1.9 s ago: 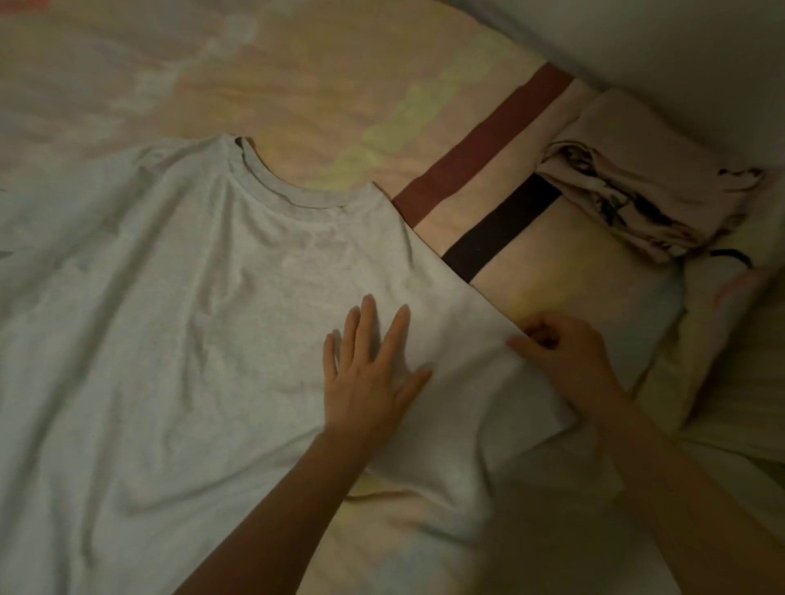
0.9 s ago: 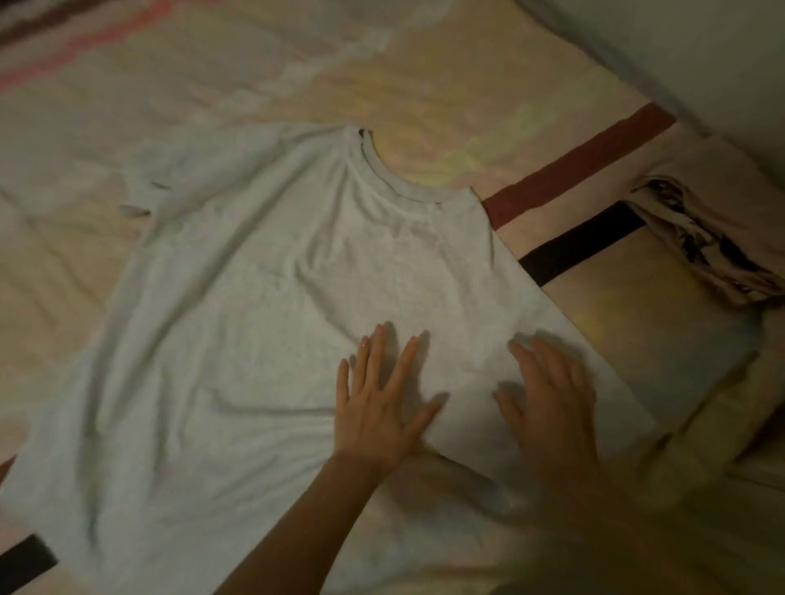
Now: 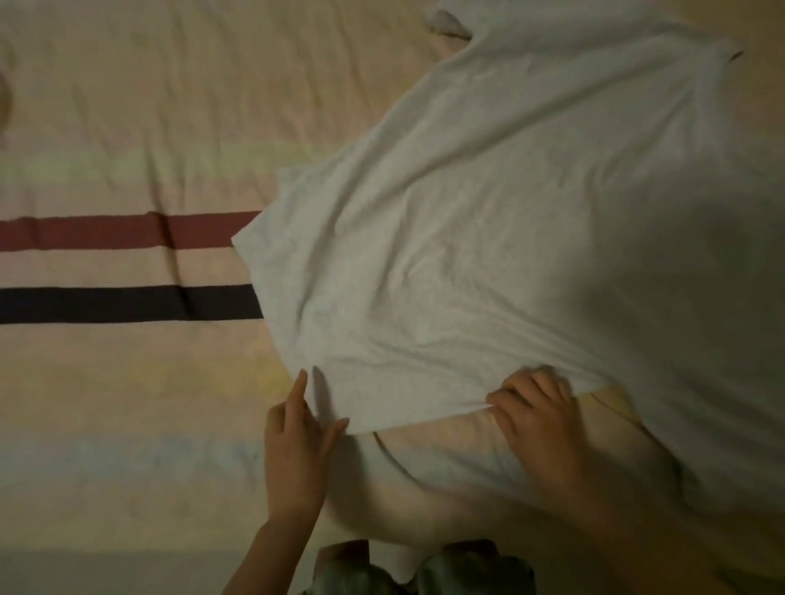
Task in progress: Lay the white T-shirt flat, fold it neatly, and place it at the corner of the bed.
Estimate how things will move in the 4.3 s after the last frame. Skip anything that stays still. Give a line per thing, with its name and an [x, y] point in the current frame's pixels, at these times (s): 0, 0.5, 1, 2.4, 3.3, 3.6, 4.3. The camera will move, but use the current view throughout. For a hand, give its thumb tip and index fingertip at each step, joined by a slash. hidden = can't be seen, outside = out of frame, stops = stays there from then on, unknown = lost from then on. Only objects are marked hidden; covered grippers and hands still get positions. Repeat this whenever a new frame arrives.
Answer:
white T-shirt: [515, 239] [500, 234] [504, 233] [466, 225] [440, 204] [448, 194] [452, 181]
left hand: [346, 417]/[303, 367] [347, 441]/[348, 425] [347, 421]/[339, 440] [310, 239]/[284, 240] [225, 132]/[227, 154] [257, 109]/[246, 118] [228, 124]/[244, 130]
right hand: [502, 403]/[495, 403] [507, 394]/[506, 399] [482, 404]/[495, 412] [330, 221]/[318, 205] [308, 178]/[309, 181] [328, 127]/[330, 126] [410, 28]/[416, 55]

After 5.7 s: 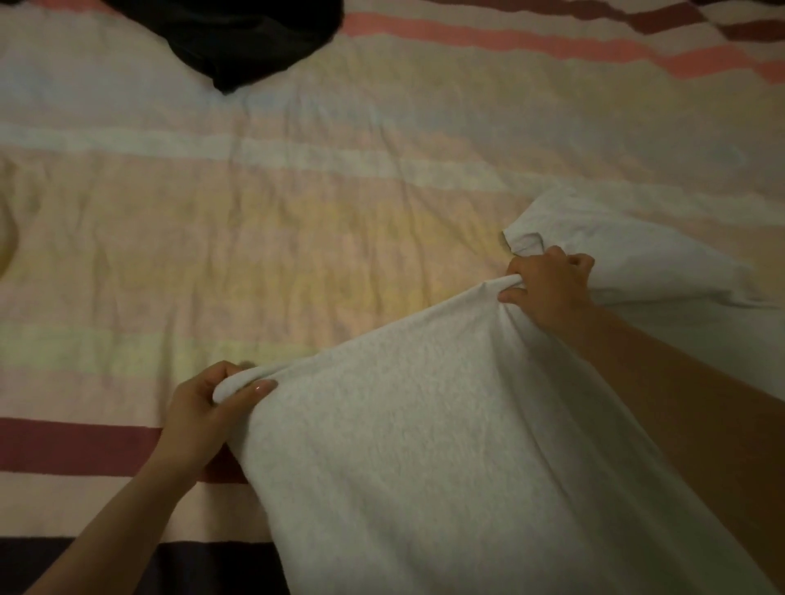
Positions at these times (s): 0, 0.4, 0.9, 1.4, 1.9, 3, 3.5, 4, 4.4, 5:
white T-shirt: [540, 466] [542, 467] [570, 532] [577, 555] [594, 565] outside outside outside outside outside
left hand: [274, 381]/[261, 391] [295, 413]/[285, 384] [286, 440]/[269, 418] [310, 511]/[301, 464] outside outside outside outside outside outside
right hand: [498, 282]/[509, 274] [494, 306]/[495, 274] outside outside outside outside outside outside outside outside

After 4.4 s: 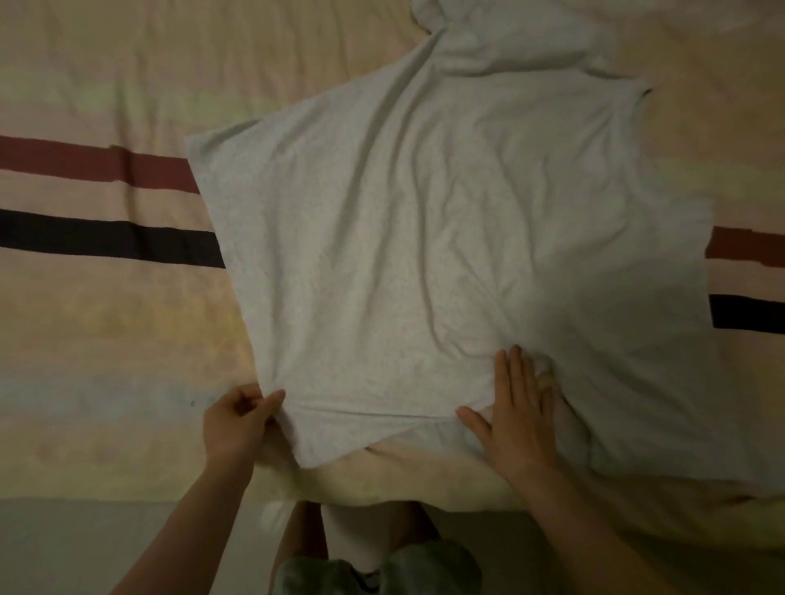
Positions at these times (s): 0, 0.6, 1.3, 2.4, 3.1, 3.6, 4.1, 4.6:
white T-shirt: [466, 252] [460, 250] [536, 233] [450, 197] [443, 189] [469, 180] [450, 188] [470, 158]
left hand: [284, 391]/[272, 396] [596, 423]/[585, 373] [632, 389]/[643, 393] [517, 245]/[498, 233] [523, 246]/[513, 250] [543, 226]/[537, 196] [525, 257]/[500, 212] [486, 89]/[462, 53]
right hand: [462, 403]/[505, 349] [698, 413]/[741, 403] [781, 368]/[782, 377] [597, 178]/[602, 174] [659, 256]/[677, 263] [593, 228]/[604, 201] [553, 222]/[577, 194] [597, 84]/[600, 78]

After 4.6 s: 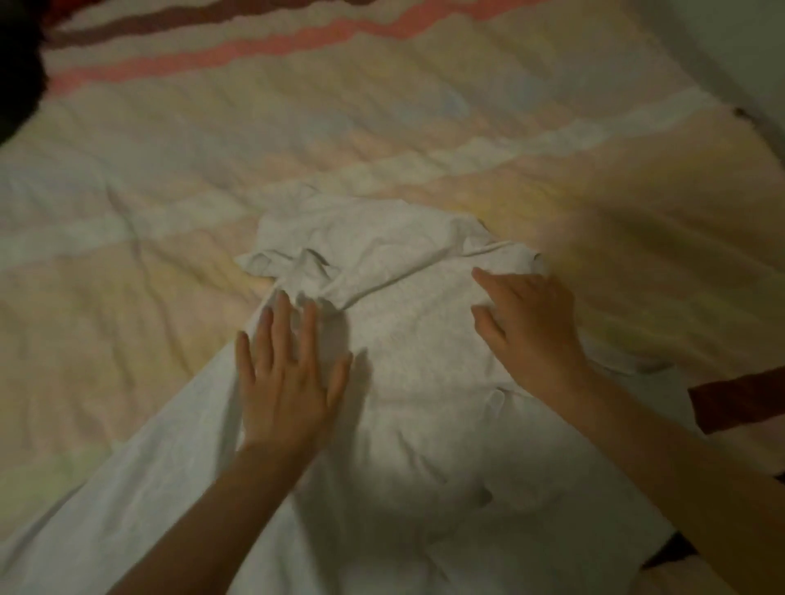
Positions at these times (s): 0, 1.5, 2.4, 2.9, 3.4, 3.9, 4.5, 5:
white T-shirt: [356, 454] [335, 376] [373, 475] [384, 464] [391, 451] [436, 459] [454, 451] [393, 500]
left hand: [347, 355]/[308, 307] [248, 225]/[241, 181] [273, 383]/[288, 374] [344, 334]/[336, 272] [338, 317]/[313, 248] [510, 262]/[500, 228] [527, 259]/[519, 257] [377, 337]/[390, 316]
right hand: [475, 303]/[478, 275] [328, 130]/[322, 118] [381, 428]/[383, 426] [361, 325]/[383, 269] [404, 316]/[429, 262] [625, 396]/[675, 364] [667, 405]/[676, 416] outside/[529, 578]

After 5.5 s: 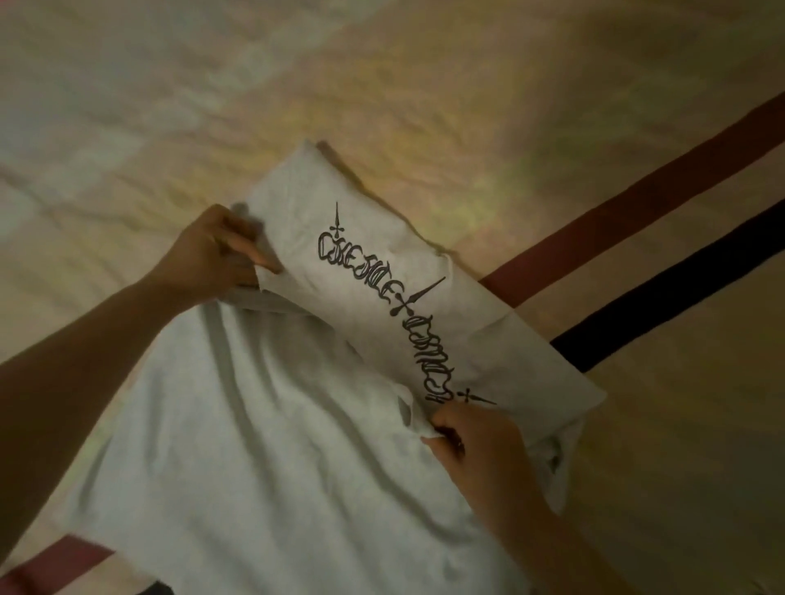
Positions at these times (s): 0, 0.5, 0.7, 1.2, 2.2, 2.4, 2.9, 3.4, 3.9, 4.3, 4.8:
white T-shirt: [325, 386] [332, 387] [354, 379] [358, 364] [406, 306] [416, 291] [411, 330] [389, 401] [376, 411] [371, 404] [390, 398]
left hand: [265, 282]/[285, 258] [361, 220]/[372, 171] [377, 248]/[378, 200] [335, 222]/[317, 170] [352, 101]/[348, 75] [334, 84]/[303, 79] [253, 213]/[246, 191] [220, 368]/[239, 348] [226, 314]/[222, 312] [310, 262]/[316, 224] [293, 274]/[281, 234]
right hand: [421, 438]/[436, 441] [402, 304]/[431, 253] [419, 311]/[460, 267] [494, 371]/[546, 340] [546, 192]/[558, 196] [550, 146]/[562, 147] [592, 172]/[601, 173] [499, 427]/[505, 415] [537, 391]/[549, 373] [516, 326]/[525, 303] [558, 337]/[581, 334]

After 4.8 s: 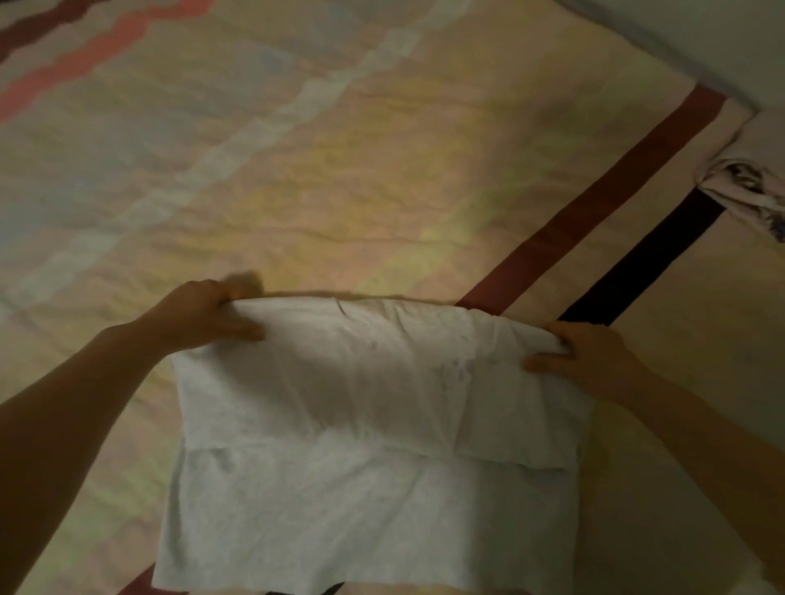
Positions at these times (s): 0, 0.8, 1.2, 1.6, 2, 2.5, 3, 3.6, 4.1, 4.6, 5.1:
white T-shirt: [374, 442] [385, 431] [387, 432] [384, 431] [383, 430] [377, 442] [367, 519] [389, 561] [392, 527] [397, 537] [393, 519]
left hand: [268, 337]/[254, 303] [353, 357]/[337, 307] [322, 366]/[301, 319] [358, 339]/[347, 293] [294, 341]/[287, 289] [270, 347]/[260, 334] [216, 534]/[222, 526] [257, 575]/[269, 514] [329, 491]/[302, 436] [297, 504]/[242, 458] [330, 512]/[282, 469]
right hand: [515, 357]/[536, 352] [420, 357]/[440, 311] [468, 348]/[502, 308] [393, 352]/[411, 310] [473, 335]/[500, 301] [459, 353]/[469, 335] [507, 525]/[514, 522] [450, 567]/[448, 513] [435, 500]/[455, 440] [527, 502]/[553, 440] [466, 494]/[472, 429]

